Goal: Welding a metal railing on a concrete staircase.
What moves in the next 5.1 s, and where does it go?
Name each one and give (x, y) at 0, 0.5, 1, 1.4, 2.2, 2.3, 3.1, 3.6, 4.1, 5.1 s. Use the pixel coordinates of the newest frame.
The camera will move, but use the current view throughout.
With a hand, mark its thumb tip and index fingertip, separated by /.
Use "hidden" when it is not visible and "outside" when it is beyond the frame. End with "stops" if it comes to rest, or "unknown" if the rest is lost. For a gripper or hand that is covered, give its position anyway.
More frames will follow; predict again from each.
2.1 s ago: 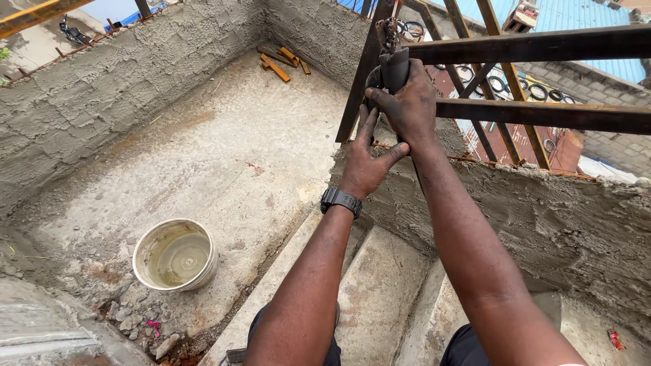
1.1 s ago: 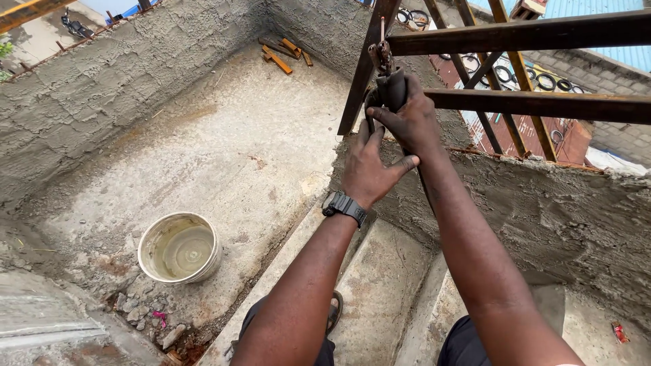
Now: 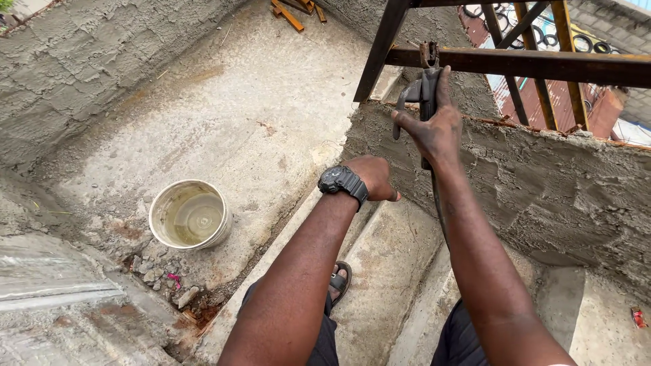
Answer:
black welding electrode holder: (430, 97) (418, 90) (424, 89) (419, 92) (416, 91) (421, 92) (415, 94) (414, 94) (416, 93) (421, 82)
right hand: (398, 116)/(451, 70) (390, 114)/(435, 66) (395, 108)/(442, 68) (391, 105)/(438, 72) (390, 107)/(435, 74) (393, 105)/(440, 74) (388, 106)/(425, 78) (387, 106)/(433, 77) (385, 107)/(432, 75) (385, 98)/(437, 64)

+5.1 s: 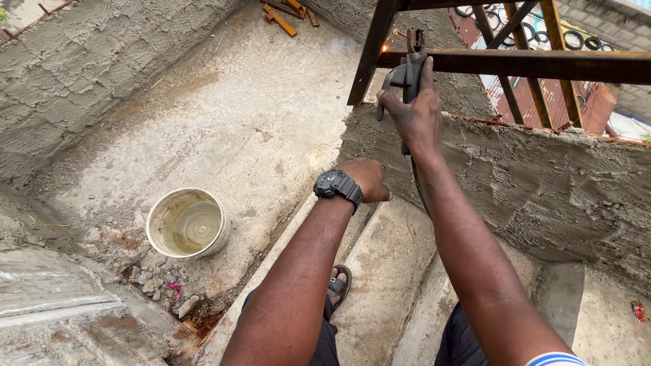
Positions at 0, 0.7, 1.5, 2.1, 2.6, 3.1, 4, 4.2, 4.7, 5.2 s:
black welding electrode holder: (413, 81) (405, 84) (407, 85) (402, 88) (402, 85) (402, 91) (406, 142) (399, 163) (389, 128) (362, 113)
left hand: (391, 199)/(370, 187) (392, 199)/(371, 188) (392, 200)/(371, 186) (392, 200)/(370, 188) (393, 199)/(372, 187) (390, 200)/(372, 189) (390, 193)/(371, 179) (390, 193)/(373, 181) (364, 165)/(345, 151) (338, 107)/(328, 100)
right hand: (378, 98)/(428, 63) (377, 97)/(419, 65) (381, 98)/(424, 68) (377, 100)/(421, 70) (380, 116)/(422, 66) (380, 122)/(408, 85) (394, 148)/(411, 127) (394, 165)/(405, 150) (382, 134)/(388, 117) (349, 123)/(360, 105)

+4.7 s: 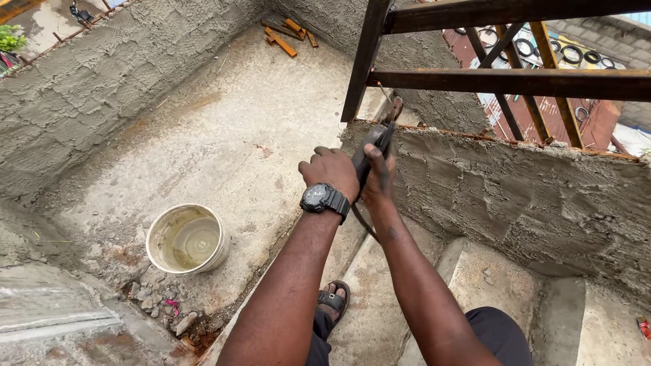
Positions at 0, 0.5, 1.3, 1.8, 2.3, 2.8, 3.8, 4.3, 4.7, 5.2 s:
black welding electrode holder: (374, 144) (346, 130) (371, 121) (370, 115) (372, 115) (367, 119) (381, 112) stops
left hand: (351, 181)/(333, 167) (322, 126)/(313, 119) (371, 182)/(359, 185) (372, 185)/(358, 188) (370, 187)/(360, 187) stops
right hand: (366, 151)/(374, 134) (334, 141)/(346, 123) (342, 140)/(378, 112) (340, 132)/(379, 103) (343, 133)/(382, 104) (344, 126)/(366, 107) (360, 124)/(395, 102) stops

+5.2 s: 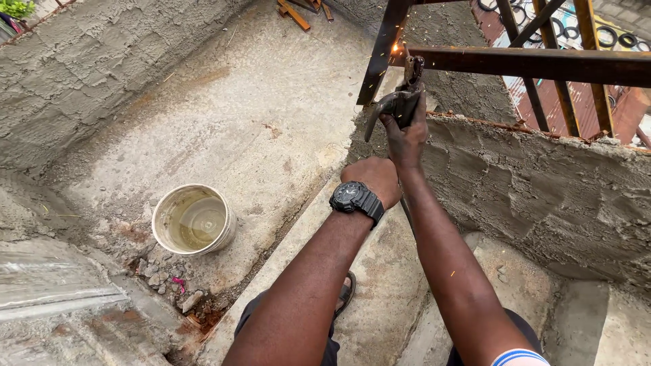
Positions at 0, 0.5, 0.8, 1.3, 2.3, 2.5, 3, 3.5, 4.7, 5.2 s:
black welding electrode holder: (407, 102) (402, 103) (401, 103) (403, 104) (400, 105) (403, 107) (400, 105) (400, 106) (397, 106) (394, 109)
right hand: (379, 114)/(420, 86) (376, 118)/(419, 91) (376, 116)/(418, 89) (377, 115)/(417, 89) (376, 117)/(415, 90) (379, 118)/(415, 92) (374, 120)/(418, 92) (372, 119)/(414, 92) (372, 120)/(408, 92) (371, 125)/(412, 94)

